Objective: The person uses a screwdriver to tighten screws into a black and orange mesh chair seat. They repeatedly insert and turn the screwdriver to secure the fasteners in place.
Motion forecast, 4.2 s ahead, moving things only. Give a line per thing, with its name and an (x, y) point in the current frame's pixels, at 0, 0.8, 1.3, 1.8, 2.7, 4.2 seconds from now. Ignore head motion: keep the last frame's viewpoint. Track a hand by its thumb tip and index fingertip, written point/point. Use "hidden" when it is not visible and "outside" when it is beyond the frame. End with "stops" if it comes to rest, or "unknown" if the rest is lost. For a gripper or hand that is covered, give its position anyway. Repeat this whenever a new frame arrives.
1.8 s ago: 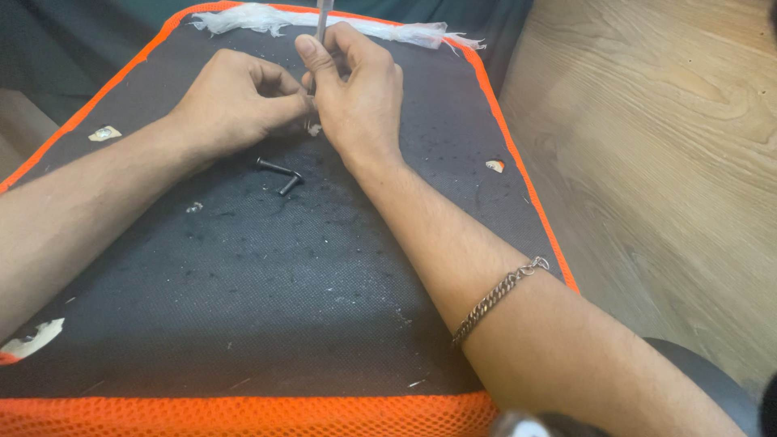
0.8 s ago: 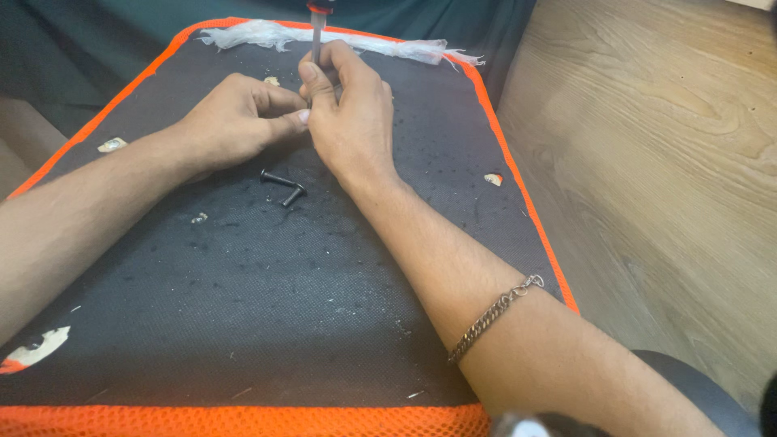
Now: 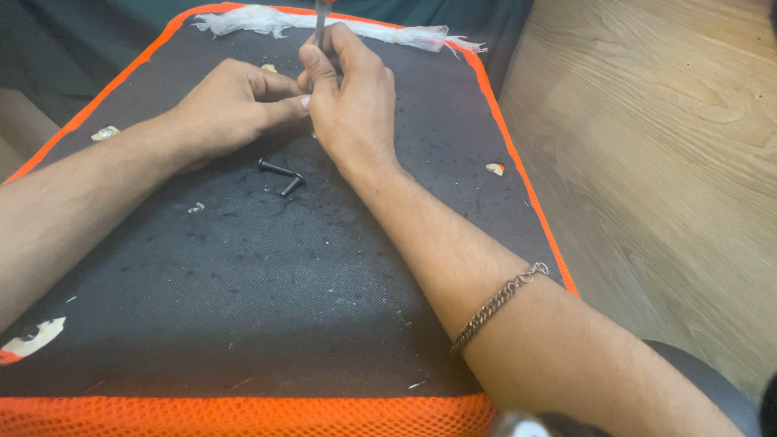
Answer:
red and black screwdriver: (324, 7) (343, 9) (350, 1) outside (327, 9) outside
right hand: (304, 44)/(310, 61) (313, 42)/(315, 53) (327, 38)/(316, 50) (312, 40)/(317, 58) (313, 43)/(312, 50) (297, 33)/(314, 46)

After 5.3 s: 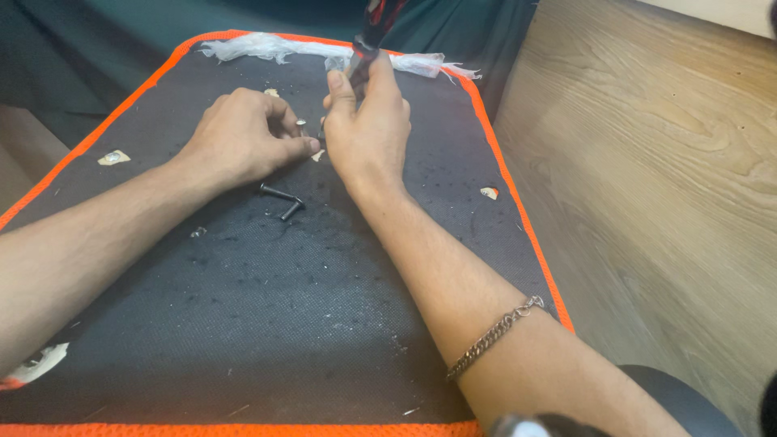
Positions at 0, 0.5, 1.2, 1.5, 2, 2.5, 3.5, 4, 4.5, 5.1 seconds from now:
red and black screwdriver: (368, 44) (364, 55) (328, 54) (324, 53) (306, 53) (308, 58) (310, 54) (337, 51) (325, 50) (339, 50)
silver screw: (301, 127) (267, 131) hidden hidden hidden hidden hidden hidden hidden hidden
left hand: (312, 149)/(289, 144) (302, 150)/(293, 145) (312, 157)/(299, 147) (308, 155)/(297, 153) (309, 146)/(296, 143) (303, 143)/(283, 153) (309, 142)/(288, 142) (309, 151)/(308, 148) (304, 150)/(296, 151) (304, 152)/(294, 155)
right hand: (334, 76)/(347, 77) (329, 96)/(340, 100) (308, 99)/(329, 109) (304, 98)/(326, 105) (302, 102)/(302, 103) (292, 102)/(314, 111) (290, 106)/(321, 114) (318, 97)/(315, 102) (315, 95)/(310, 97) (320, 93)/(330, 104)

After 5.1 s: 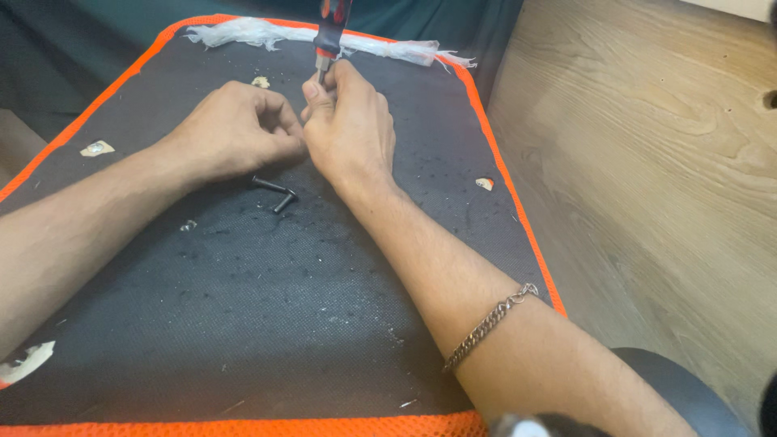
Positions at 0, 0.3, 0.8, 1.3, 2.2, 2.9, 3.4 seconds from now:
red and black screwdriver: (329, 39) (350, 43) (349, 42) (363, 52) (388, 50) (386, 47) (413, 69)
short dark screw: hidden hidden (306, 136) (313, 141) (321, 137) (327, 134) (327, 134)
left hand: (295, 145)/(285, 148) (304, 148)/(300, 136) (316, 176)/(302, 130) (300, 174)/(292, 142) (271, 186)/(260, 155) (121, 63)/(149, 102) (104, 101)/(119, 111)
right hand: (309, 84)/(321, 96) (325, 84)/(337, 89) (319, 79)/(327, 87) (326, 92)/(334, 95) (345, 93)/(351, 99) (359, 104)/(366, 105) (368, 133)/(373, 137)

